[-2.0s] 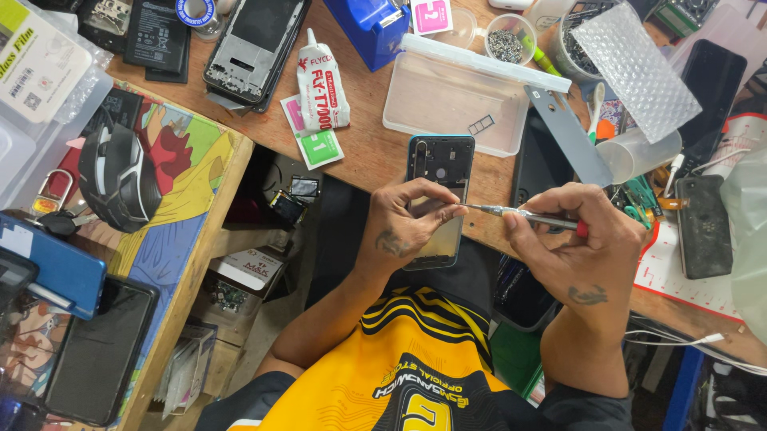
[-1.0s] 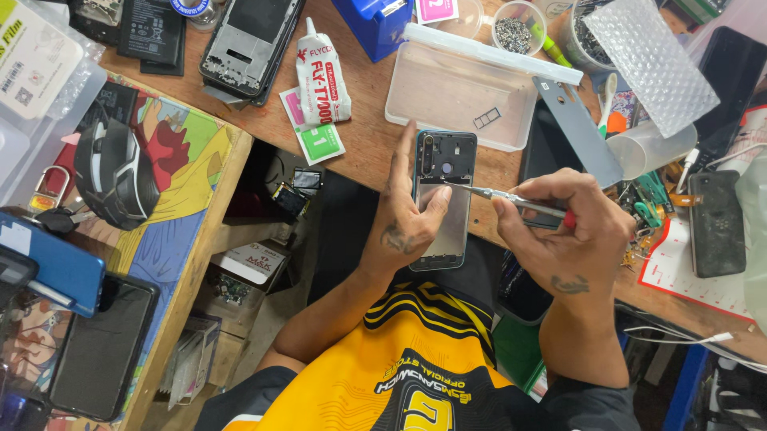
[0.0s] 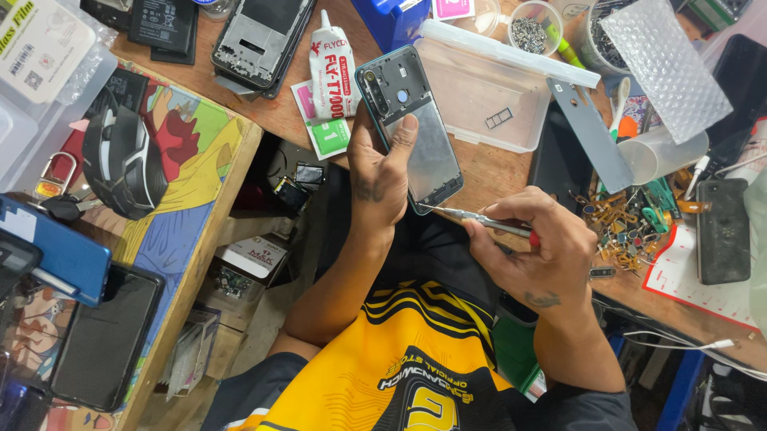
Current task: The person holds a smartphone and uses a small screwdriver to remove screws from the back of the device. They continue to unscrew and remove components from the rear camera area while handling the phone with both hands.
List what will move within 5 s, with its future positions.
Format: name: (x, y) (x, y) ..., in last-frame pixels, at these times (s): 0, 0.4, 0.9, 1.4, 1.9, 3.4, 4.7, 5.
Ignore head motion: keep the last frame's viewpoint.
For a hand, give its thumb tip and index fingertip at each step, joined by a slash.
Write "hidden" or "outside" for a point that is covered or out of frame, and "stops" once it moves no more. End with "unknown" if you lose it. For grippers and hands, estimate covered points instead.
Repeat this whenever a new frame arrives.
teal smartphone with exposed back: (410, 131) (414, 133) (411, 134) (417, 142) (419, 144) (400, 126) (405, 132) (405, 134)
small silver screwdriver with red cap: (482, 220) (478, 220) (467, 223) (464, 229) (471, 231) (532, 187) (504, 211) (501, 211)
left hand: (411, 120)/(402, 92) (420, 124)/(409, 94) (416, 124)/(407, 97) (422, 132)/(415, 111) (421, 134)/(414, 114) (397, 116)/(388, 88) (403, 122)/(393, 95) (405, 123)/(393, 95)
right hand: (468, 220)/(497, 211) (462, 217)/(488, 201) (467, 230)/(480, 188) (452, 231)/(464, 193) (453, 229)/(466, 208) (523, 184)/(554, 188) (496, 208)/(519, 210) (495, 210)/(517, 212)

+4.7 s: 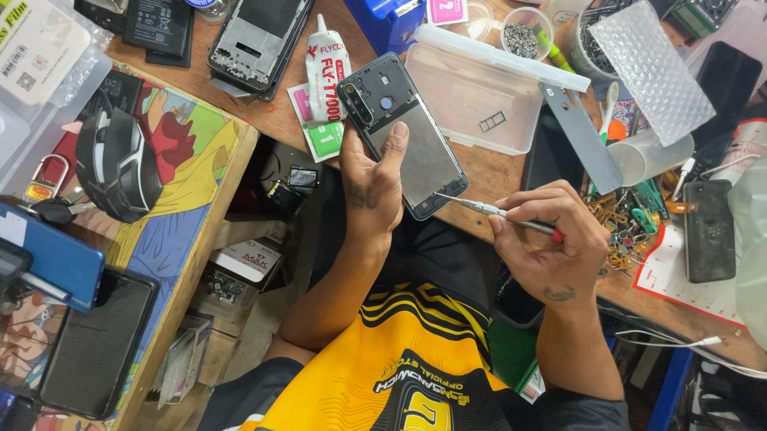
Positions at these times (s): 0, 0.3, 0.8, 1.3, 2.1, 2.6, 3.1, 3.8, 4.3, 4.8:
teal smartphone with exposed back: (403, 136) (403, 138) (409, 136) (405, 126) (406, 129) (407, 130) (404, 138) (418, 132) (442, 157) (437, 153)
small silver screwdriver with red cap: (501, 214) (498, 214) (491, 214) (469, 191) (481, 192) (488, 199) (518, 185) (559, 165) (543, 182) (536, 189)
left hand: (401, 126)/(390, 99) (403, 127)/(390, 99) (415, 130)/(402, 101) (410, 120)/(399, 96) (409, 118)/(400, 94) (405, 119)/(400, 96) (394, 119)/(396, 95) (420, 128)/(407, 94) (466, 164)/(467, 139) (456, 167)/(459, 159)
right hand: (493, 212)/(516, 213) (492, 213)/(513, 215) (487, 214)/(506, 208) (468, 187)/(472, 156) (456, 189)/(473, 167) (466, 193)/(490, 191) (542, 126)/(551, 128) (544, 163)/(573, 169) (537, 183)/(568, 190) (531, 191)/(565, 191)

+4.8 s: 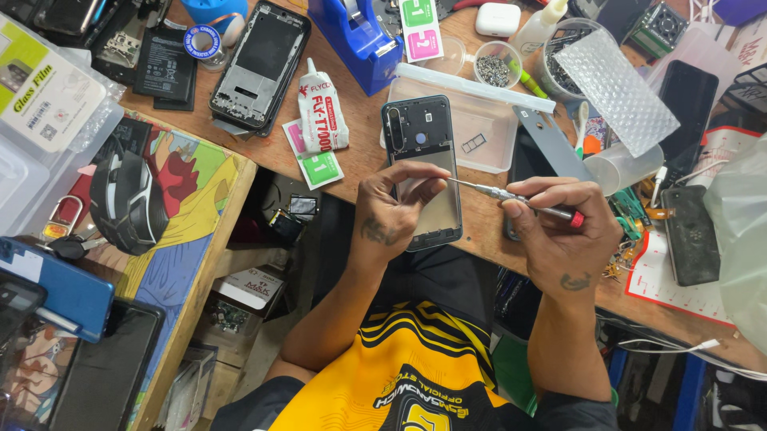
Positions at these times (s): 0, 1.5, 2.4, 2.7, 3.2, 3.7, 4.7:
teal smartphone with exposed back: (423, 172) (409, 156) (402, 158) (401, 157) (401, 158) (385, 152) (382, 153)
small silver screwdriver with red cap: (515, 199) (484, 221) (470, 222) (468, 220) (537, 168) (497, 139) (545, 92)
left hand: (441, 184)/(443, 176) (421, 159)/(422, 127) (414, 164)/(416, 131) (410, 165)/(412, 129) (408, 164)/(414, 138) (391, 158)/(391, 143) (385, 158)/(386, 148)
right hand: (511, 201)/(542, 199) (474, 217)/(501, 202) (466, 229)/(477, 193) (462, 221)/(469, 192) (518, 165)/(542, 166) (481, 142)/(494, 132) (522, 114)/(552, 74)

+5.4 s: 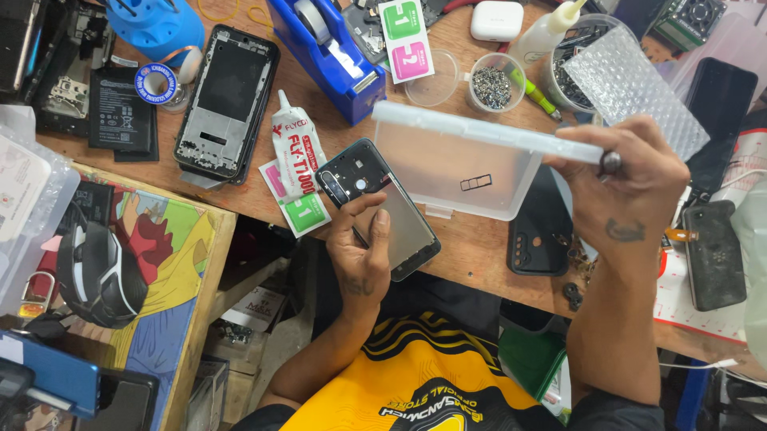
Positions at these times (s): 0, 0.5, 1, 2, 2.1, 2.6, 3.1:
teal smartphone with exposed back: (379, 210) (375, 215) (359, 229) (355, 240) (356, 241) (380, 229) (436, 226)
small silver screwdriver with red cap: (610, 162) (545, 202) (478, 194) (432, 333) (433, 329) (466, 298) (608, 263)
clear plastic hinged box: (458, 162) (444, 168) stops
small black SIM tray: (476, 182) (462, 193) (456, 196) (414, 324) (413, 319) hidden hidden
left hand: (384, 215)/(382, 197) (381, 219)/(344, 170) (361, 240)/(333, 197) (294, 236)/(339, 193) (298, 234)/(348, 191) (412, 258)/(343, 194) (437, 265)/(404, 189)
right hand: (539, 152)/(565, 128) (509, 188)/(549, 187) (472, 204)/(471, 188) (417, 302)/(435, 314) (418, 296)/(435, 307) (436, 289)/(454, 285) (545, 253)/(563, 248)

